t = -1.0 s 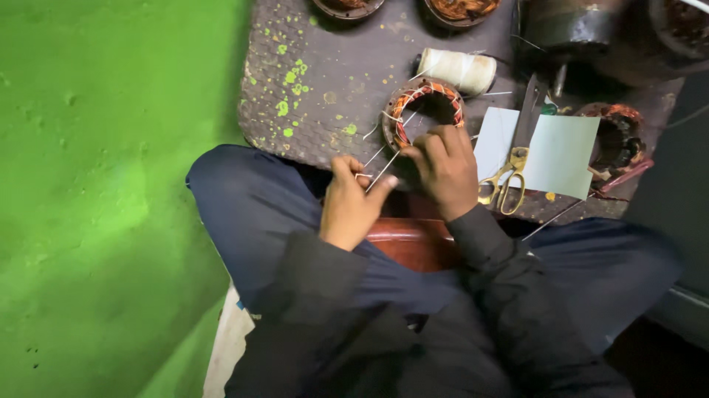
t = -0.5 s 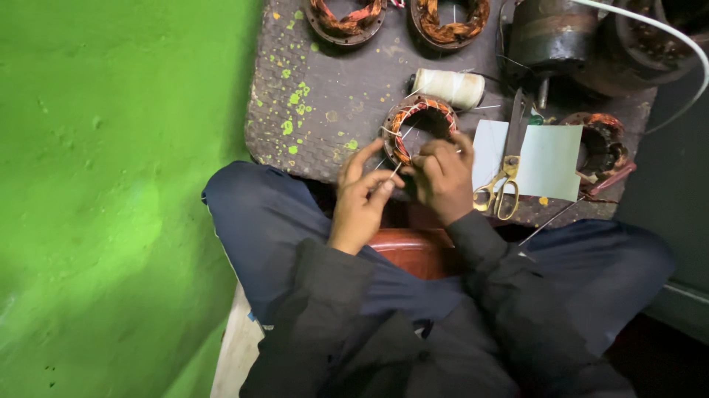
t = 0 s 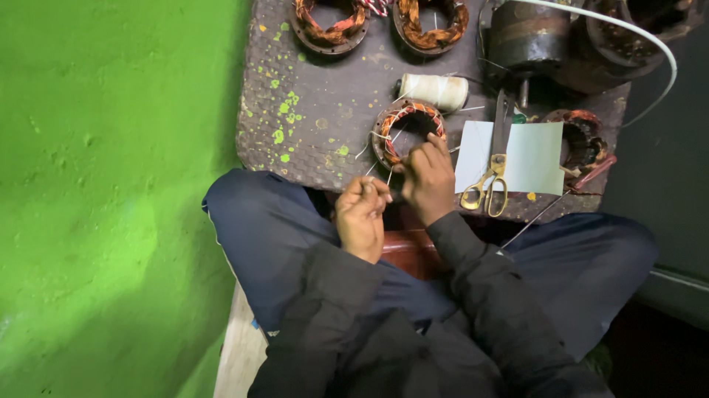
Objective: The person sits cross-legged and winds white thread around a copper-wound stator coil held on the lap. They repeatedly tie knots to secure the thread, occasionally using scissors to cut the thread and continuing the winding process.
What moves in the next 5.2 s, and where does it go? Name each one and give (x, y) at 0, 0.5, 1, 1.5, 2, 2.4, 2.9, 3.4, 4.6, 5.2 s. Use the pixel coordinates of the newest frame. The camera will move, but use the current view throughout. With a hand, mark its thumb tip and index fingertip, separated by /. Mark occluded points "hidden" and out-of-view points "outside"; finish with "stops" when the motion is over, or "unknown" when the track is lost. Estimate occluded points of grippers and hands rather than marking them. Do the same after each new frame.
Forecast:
white thread: (389, 179) (388, 176) (406, 188) (437, 177) (463, 172) (476, 170) (441, 199) (437, 182) (437, 197) (426, 189)
copper-wound stator laced with thread: (409, 135) (410, 138) (428, 135) (425, 132) (420, 137) stops
left hand: (369, 181)/(380, 185) (379, 182)/(391, 185) (384, 239)/(386, 226) (397, 173)/(406, 150) (412, 173)/(420, 156) (424, 181)/(435, 172) (421, 191)/(428, 183) (409, 186)/(415, 179) (426, 208)/(420, 204) (419, 205)/(415, 199)
right hand: (404, 161)/(410, 163) (398, 167)/(413, 163) (393, 238)/(395, 227) (448, 215)/(445, 212) (498, 186)/(486, 178) (538, 149)/(533, 144) (447, 162)/(440, 148) (463, 154)/(458, 148) (451, 147)/(445, 143) (440, 160)/(435, 142)

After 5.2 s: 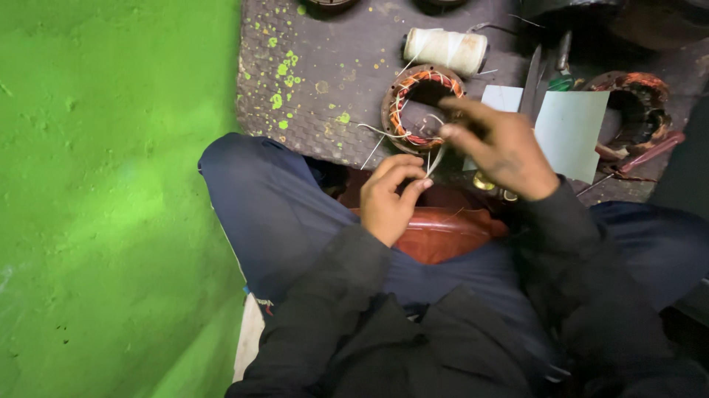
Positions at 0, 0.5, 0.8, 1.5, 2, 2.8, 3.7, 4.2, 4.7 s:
white thread: (433, 165) (407, 156) (410, 163) (413, 150) (416, 163) (411, 169) (412, 165) (402, 194) (423, 173)
left hand: (424, 182)/(420, 175) (420, 174)/(415, 165) (401, 175)/(395, 168) (400, 205)/(408, 203) (416, 182)/(410, 170) (384, 177)/(395, 183) (407, 182)/(412, 186) (395, 208)/(395, 202) (349, 223)/(342, 217)
right hand: (448, 133)/(447, 111) (433, 168)/(423, 152) (429, 148)/(429, 136) (424, 148)/(439, 136) (424, 145)/(439, 136) (438, 149)/(434, 141) (433, 154)/(422, 128) (406, 194)/(397, 162) (389, 235)/(386, 220)

